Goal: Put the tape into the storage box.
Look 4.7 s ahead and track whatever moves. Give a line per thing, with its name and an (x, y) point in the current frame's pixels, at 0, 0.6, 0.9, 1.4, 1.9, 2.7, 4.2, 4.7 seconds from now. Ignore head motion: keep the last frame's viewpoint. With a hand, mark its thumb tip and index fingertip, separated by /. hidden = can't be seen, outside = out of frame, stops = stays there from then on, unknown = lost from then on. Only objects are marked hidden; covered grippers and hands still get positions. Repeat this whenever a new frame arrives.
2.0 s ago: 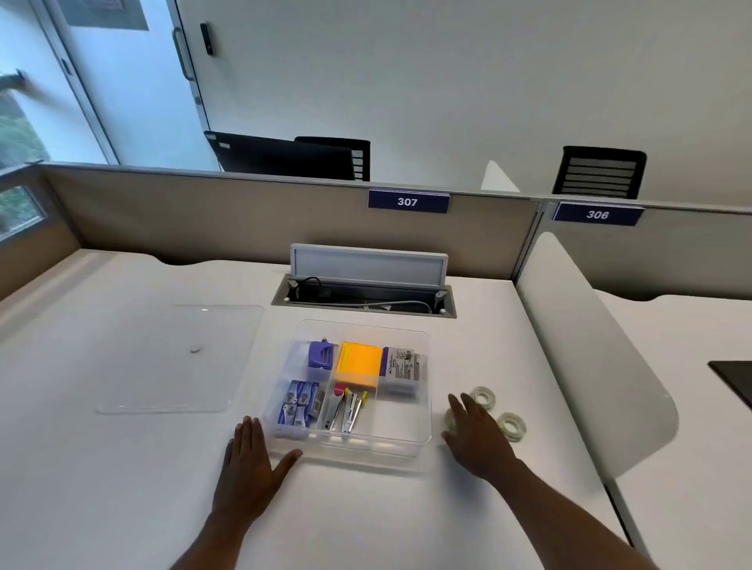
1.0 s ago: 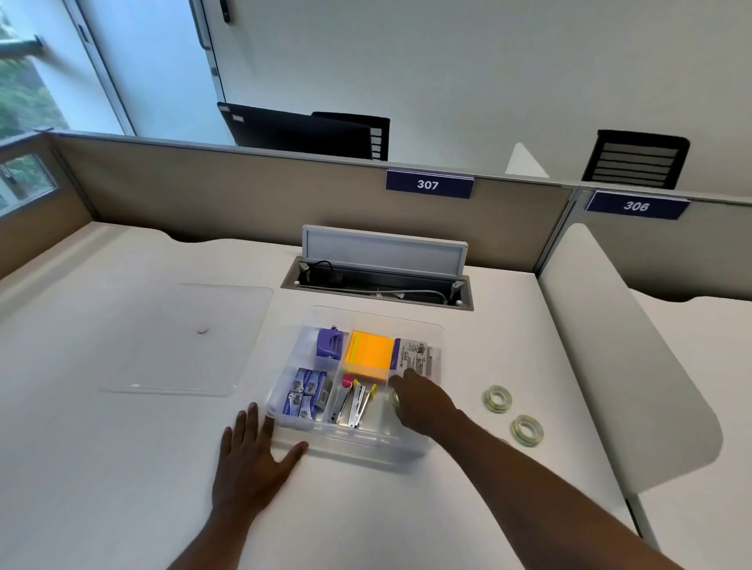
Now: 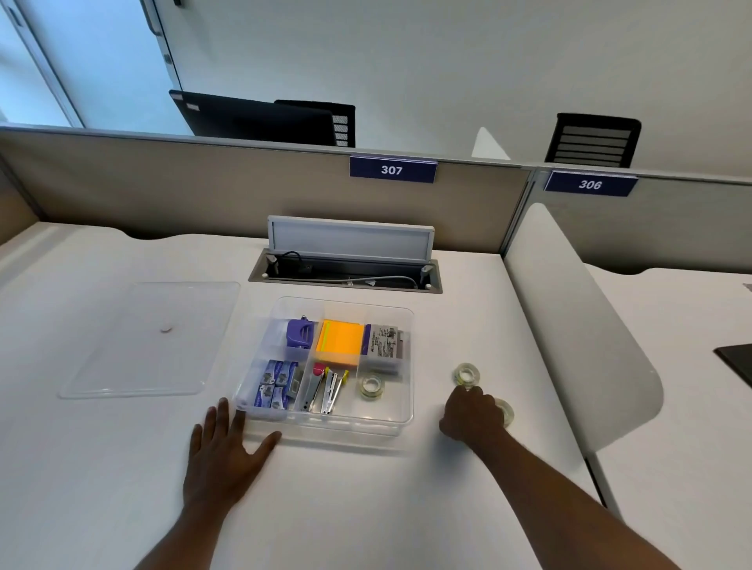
roll of clear tape: (426, 418) (387, 403) (369, 396) (371, 410) stops
right hand: (446, 415)/(455, 411) (437, 372)/(435, 352) (378, 399)/(365, 381) (456, 382)/(464, 371) (470, 397)/(473, 386) (405, 367)/(403, 350) (395, 376)/(386, 363) (383, 373)/(387, 368)

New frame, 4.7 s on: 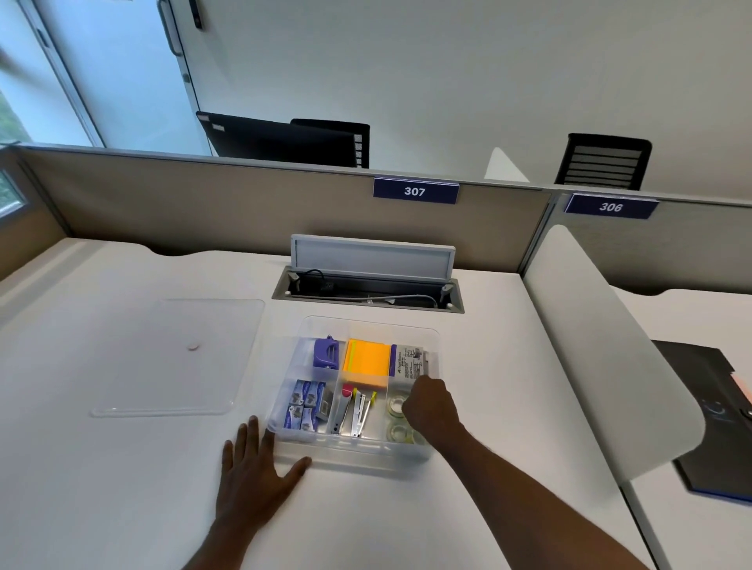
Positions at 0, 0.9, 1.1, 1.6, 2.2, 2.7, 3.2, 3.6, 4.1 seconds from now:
right hand: (414, 397)/(417, 391) (407, 403)/(412, 399) (395, 404)/(398, 397) (396, 406)/(398, 397) (407, 429)/(414, 413) (394, 410)/(408, 402) (402, 421)/(411, 410) (406, 410)/(417, 405) (412, 401)/(413, 394)

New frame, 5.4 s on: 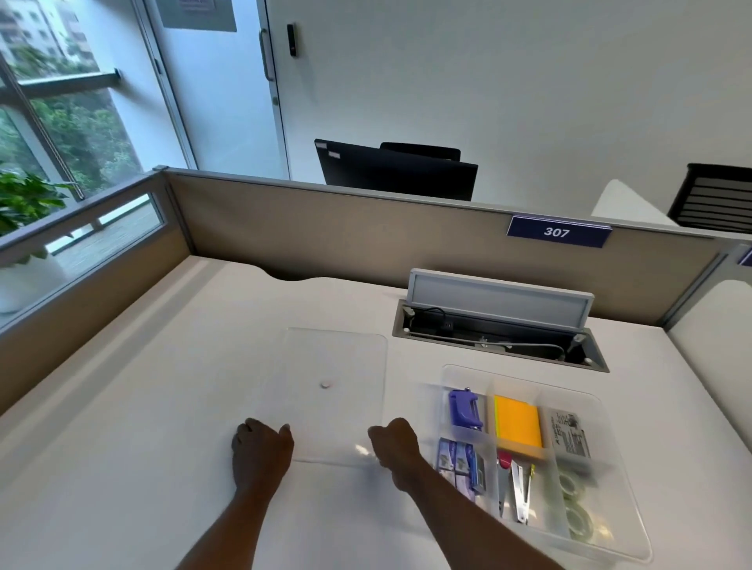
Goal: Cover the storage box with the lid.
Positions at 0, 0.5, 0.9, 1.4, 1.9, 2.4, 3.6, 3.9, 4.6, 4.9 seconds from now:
clear plastic lid: (325, 394) (342, 370) (390, 297) (523, 316) (530, 398) (542, 434) (536, 457) (535, 455) stops
left hand: (284, 430)/(254, 436) (281, 406)/(287, 435) (338, 343)/(339, 339) (447, 349)/(469, 330) (457, 379)/(435, 391) (454, 419)/(448, 423) (439, 463)/(433, 448) (435, 456)/(429, 437) (432, 446)/(433, 439) (444, 408)/(448, 433)
right hand: (374, 438)/(382, 439) (402, 391)/(396, 388) (476, 362)/(483, 371) (616, 281)/(559, 306) (613, 418)/(612, 394) (617, 461)/(632, 434) (619, 490)/(630, 460) (621, 492)/(632, 463) (623, 484)/(628, 460) (632, 456)/(618, 454)

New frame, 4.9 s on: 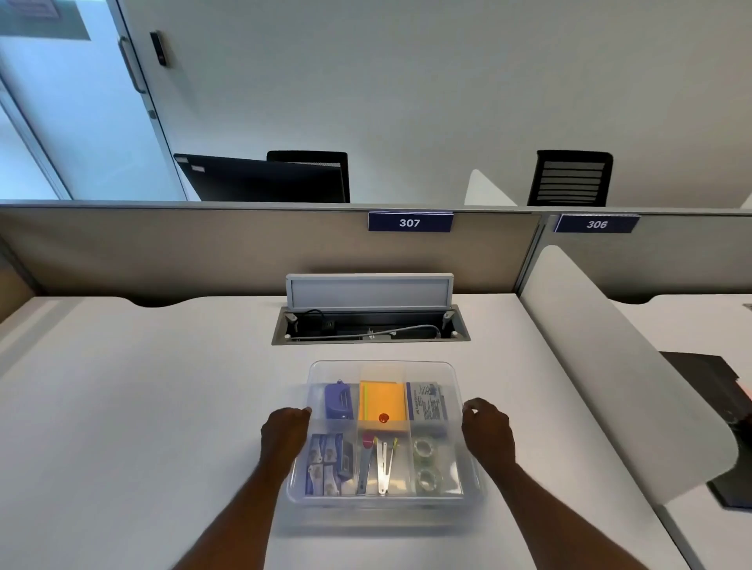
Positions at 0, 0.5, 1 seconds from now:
left hand: (306, 405)/(308, 429) (313, 365)/(311, 386) (311, 361)/(312, 382)
right hand: (470, 410)/(462, 411) (456, 375)/(452, 374) (451, 368)/(447, 362)

